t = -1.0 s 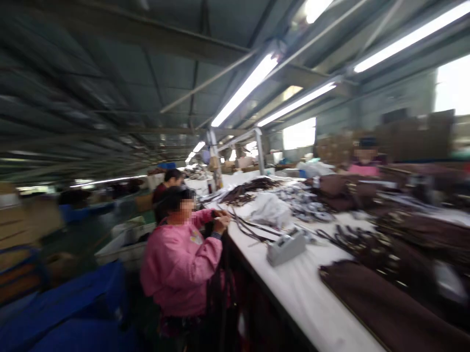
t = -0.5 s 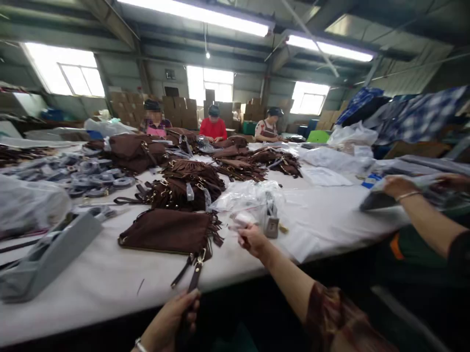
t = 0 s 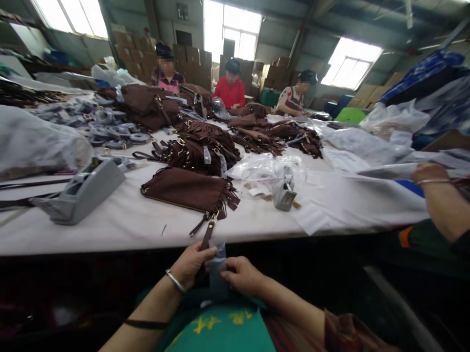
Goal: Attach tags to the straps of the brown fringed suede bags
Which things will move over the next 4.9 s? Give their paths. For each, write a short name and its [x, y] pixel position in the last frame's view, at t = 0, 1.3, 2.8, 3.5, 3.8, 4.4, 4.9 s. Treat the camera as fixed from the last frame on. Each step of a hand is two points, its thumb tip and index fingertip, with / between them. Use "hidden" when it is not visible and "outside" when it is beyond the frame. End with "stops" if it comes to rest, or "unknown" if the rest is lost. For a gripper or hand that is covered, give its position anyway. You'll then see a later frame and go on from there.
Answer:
clear plastic sleeve: [218, 271] [227, 270] [226, 272] [225, 269] [225, 268] [225, 259] [233, 254]
left hand: [219, 248]/[214, 251] [224, 258]/[225, 256] [226, 247]/[223, 253] [227, 249]/[226, 256] [226, 244]/[224, 252] [223, 229]/[222, 237] [226, 227]/[226, 235]
right hand: [221, 273]/[218, 275] [228, 257]/[229, 259] [224, 261]/[223, 262] [225, 239]/[227, 247] [223, 229]/[226, 240] [226, 232]/[229, 241] [227, 222]/[227, 228]

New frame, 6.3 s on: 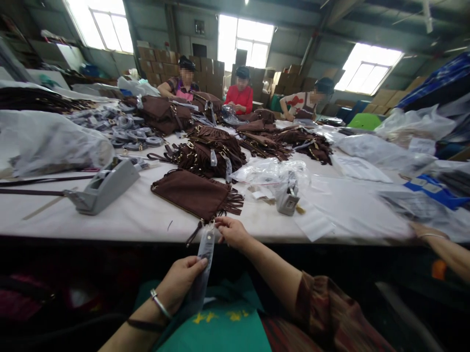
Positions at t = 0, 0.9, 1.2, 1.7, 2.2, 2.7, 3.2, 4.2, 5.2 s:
clear plastic sleeve: [203, 266] [198, 270] [199, 270] [198, 270] [196, 270] [197, 256] [200, 250] [205, 243] [204, 246]
left hand: [210, 260]/[207, 270] [205, 246]/[210, 252] [205, 245]/[210, 248] [204, 239]/[211, 245] [208, 248]/[206, 254] [204, 253]/[203, 256] [208, 252]/[205, 262] [208, 245]/[206, 253] unknown
right hand: [218, 228]/[213, 220] [215, 228]/[209, 227] [216, 227]/[211, 226] [218, 239]/[206, 233] [209, 245]/[208, 244] [201, 250]/[197, 246] [206, 249]/[205, 249] [300, 188]/[297, 187] [293, 204]/[289, 205]

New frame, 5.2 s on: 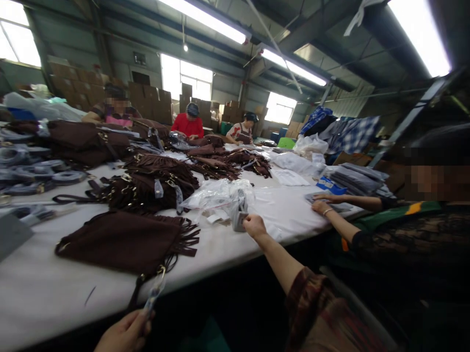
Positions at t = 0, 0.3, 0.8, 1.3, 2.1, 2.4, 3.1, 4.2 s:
clear plastic sleeve: [146, 310] [145, 312] [147, 308] [147, 302] [138, 333] [137, 348] [139, 346] [166, 302]
right hand: [246, 221]/[244, 224] [247, 231]/[246, 233] [152, 314]/[159, 323] [152, 307]/[163, 314] [155, 311]/[152, 314] [154, 308]/[151, 311] [151, 311]/[151, 314] [183, 307]/[180, 302]

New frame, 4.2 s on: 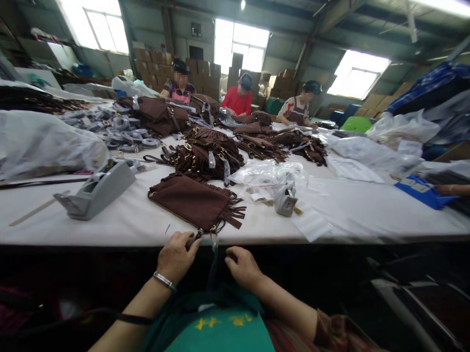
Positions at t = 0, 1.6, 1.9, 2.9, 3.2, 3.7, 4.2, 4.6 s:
brown fringed suede bag: [194, 201] [166, 211] [165, 212] [175, 214] stops
small clear plastic sleeve: hidden [255, 194] [257, 193] [217, 266] [214, 270] [214, 274] stops
left hand: [196, 239]/[192, 236] [214, 238]/[213, 238] [211, 242]/[212, 243] [215, 253]/[215, 258] [217, 253]/[214, 257] [218, 255]/[212, 261] stops
right hand: [226, 260]/[223, 255] [261, 191]/[262, 191] [262, 187]/[262, 192] [220, 264]/[221, 268] [217, 275]/[222, 280] [216, 276]/[216, 279] [216, 275]/[216, 280] [214, 273]/[214, 277]

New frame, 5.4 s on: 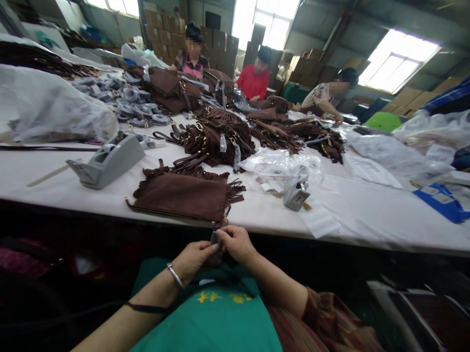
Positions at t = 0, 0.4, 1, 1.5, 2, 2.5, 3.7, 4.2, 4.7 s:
small clear plastic sleeve: [216, 241] [215, 241] [213, 243] [210, 239] [207, 234] [203, 235] [207, 230] stops
left hand: [222, 245]/[221, 251] [223, 250]/[221, 256] [216, 243]/[220, 252] [210, 235]/[214, 244] [213, 240]/[209, 245] [208, 238]/[208, 244] [211, 233]/[209, 240] unknown
right hand: [217, 232]/[216, 237] [218, 241]/[215, 242] [216, 235]/[216, 238] [214, 235]/[214, 242] [219, 235]/[212, 230] [208, 233]/[206, 231] [300, 186]/[298, 182] [306, 186]/[308, 188] [301, 198]/[300, 200]

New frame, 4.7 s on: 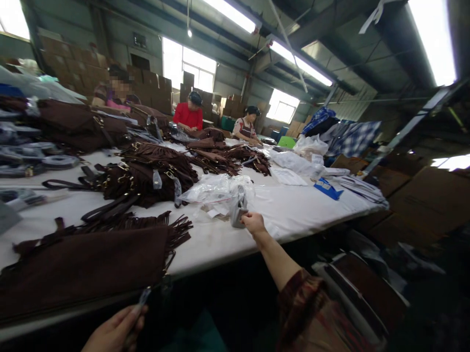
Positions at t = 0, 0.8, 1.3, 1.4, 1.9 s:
left hand: [148, 301]/[148, 308] [141, 312]/[143, 326] [137, 318]/[144, 315] [135, 319]/[143, 305] [138, 309]/[139, 319]
right hand: [244, 217]/[243, 219] [166, 293]/[170, 302] [141, 306]/[150, 314] [141, 305]/[150, 314] [146, 313]/[143, 318]

